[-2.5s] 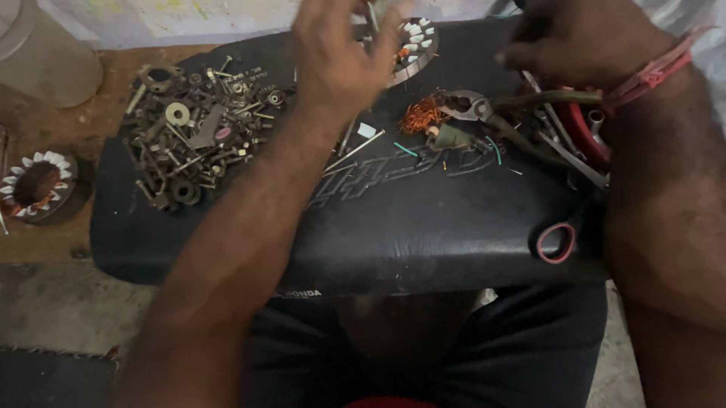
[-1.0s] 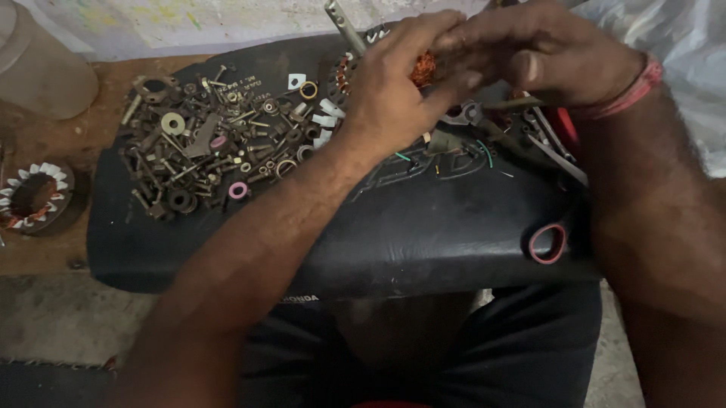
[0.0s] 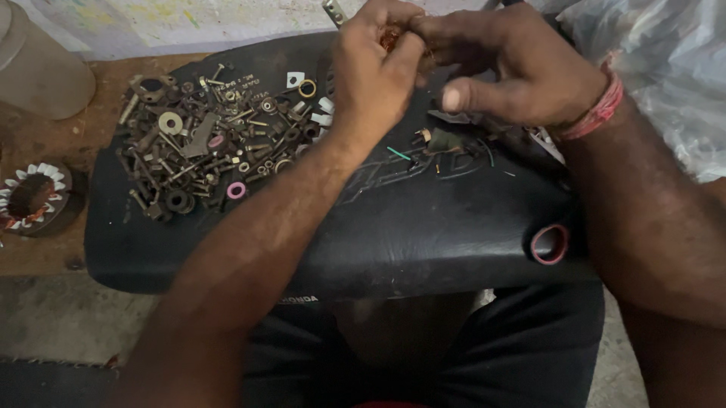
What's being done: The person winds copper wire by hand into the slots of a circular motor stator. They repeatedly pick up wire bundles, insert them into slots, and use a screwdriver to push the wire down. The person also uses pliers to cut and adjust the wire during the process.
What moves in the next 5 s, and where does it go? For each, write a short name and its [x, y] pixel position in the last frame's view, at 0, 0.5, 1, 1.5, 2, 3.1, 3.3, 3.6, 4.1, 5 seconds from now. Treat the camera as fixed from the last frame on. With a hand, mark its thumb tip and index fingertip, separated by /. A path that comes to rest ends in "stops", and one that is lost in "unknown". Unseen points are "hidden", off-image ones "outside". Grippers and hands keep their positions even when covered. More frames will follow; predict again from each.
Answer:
tangled copper wire bundle: [391, 39] [378, 35] [409, 62] [387, 30] [445, 35] [416, 28] [424, 36] [429, 29] [441, 29] [461, 30]
left hand: [413, 31]/[421, 19] [410, 23]/[409, 27] [423, 56]/[416, 53] [421, 16]/[412, 7] [419, 51]/outside [420, 28]/[415, 1] [427, 37]/[423, 17] [437, 47]/[428, 13] [428, 31]/[428, 14] [435, 41]/[446, 33]
right hand: [451, 97]/[416, 30] outside unknown

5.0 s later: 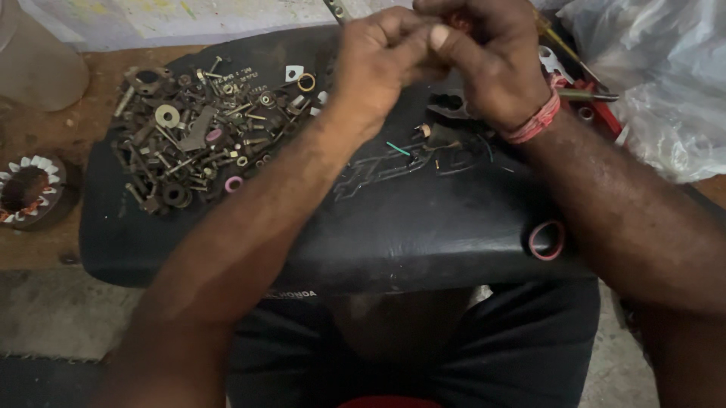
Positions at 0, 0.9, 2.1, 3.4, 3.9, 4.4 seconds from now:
tangled copper wire bundle: [458, 23] hidden hidden [453, 102] [464, 89] [475, 77]
left hand: [432, 35]/[443, 27] outside [355, 4]/[359, 6] [367, 2]/[359, 12] [359, 4]/[358, 7] outside/[356, 3]
right hand: [434, 36]/[427, 18] outside/[469, 27] [417, 81]/[419, 60] [461, 14]/[447, 34] [434, 73]/[439, 40] [459, 36]/[466, 47]

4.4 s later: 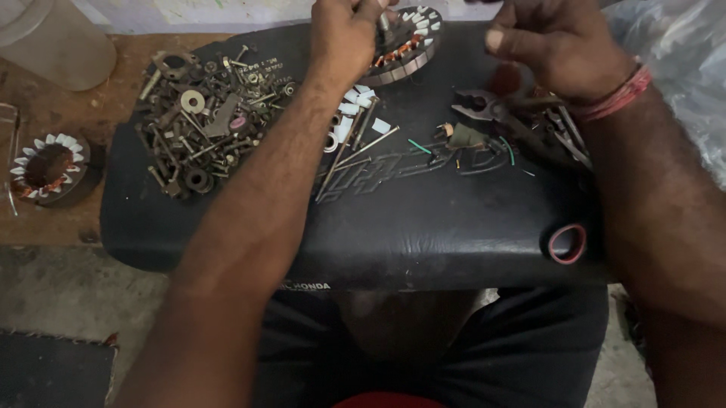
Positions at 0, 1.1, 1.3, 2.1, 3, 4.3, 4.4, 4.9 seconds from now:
tangled copper wire bundle: [505, 79] [460, 83] [465, 87] [457, 97] [462, 75] hidden hidden [486, 81]
left hand: outside outside/[389, 6] outside/[389, 5] outside stops
right hand: [492, 37]/[498, 49] [493, 7]/[482, 18] [473, 19]/[470, 25] outside/[479, 21] outside/[478, 16] [434, 94]/[440, 76] [429, 86]/[433, 75] outside/[477, 15]

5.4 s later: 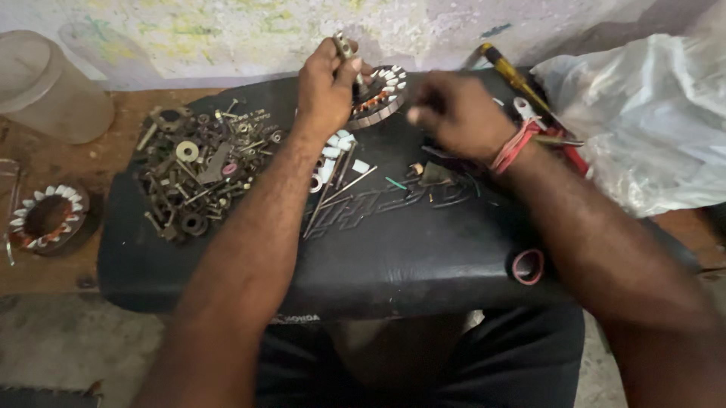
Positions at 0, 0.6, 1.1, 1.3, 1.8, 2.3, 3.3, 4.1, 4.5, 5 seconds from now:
right hand: [415, 108]/[423, 97] [443, 72]/[434, 85] [406, 142]/[410, 123] [410, 113]/[415, 112] [419, 92]/[430, 90] [415, 124]/[423, 106] [416, 95]/[424, 93] [446, 56]/[442, 73] [407, 138]/[414, 118] [407, 122]/[413, 115]

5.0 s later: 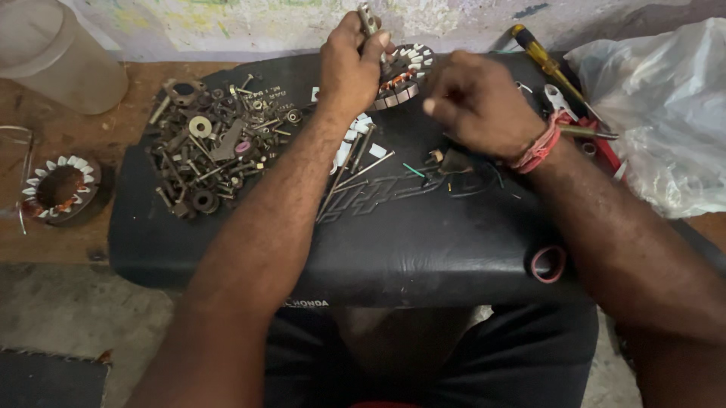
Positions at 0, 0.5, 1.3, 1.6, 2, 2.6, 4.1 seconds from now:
right hand: [430, 107]/[436, 99] [474, 39]/[466, 58] [472, 49]/[467, 56] [464, 41]/[461, 57] [424, 123]/[436, 112] [475, 30]/[467, 50] [445, 73]/[443, 77]

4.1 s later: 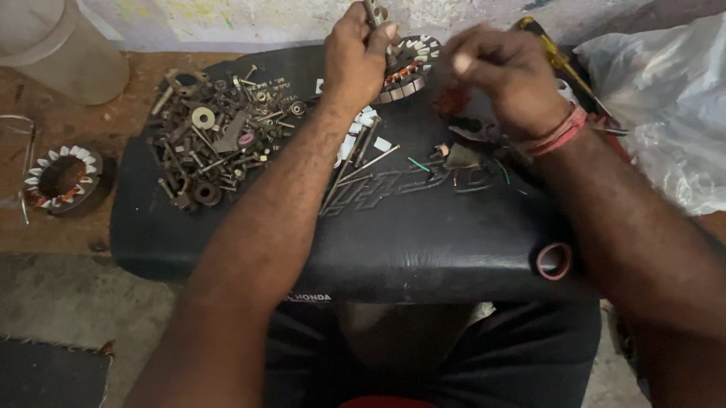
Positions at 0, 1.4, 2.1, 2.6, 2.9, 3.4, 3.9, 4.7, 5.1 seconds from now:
tangled copper wire bundle: [453, 100] [459, 96] [459, 99] [432, 115] [418, 123] [431, 111] [420, 115] [434, 113] [426, 118]
right hand: [453, 65]/[451, 69] [461, 47]/[467, 58] [497, 19]/[485, 37] [430, 128]/[441, 115] [485, 41]/[477, 51] [460, 61]/[463, 45] [429, 116]/[428, 107] [456, 67]/[456, 50] [426, 117]/[433, 106]

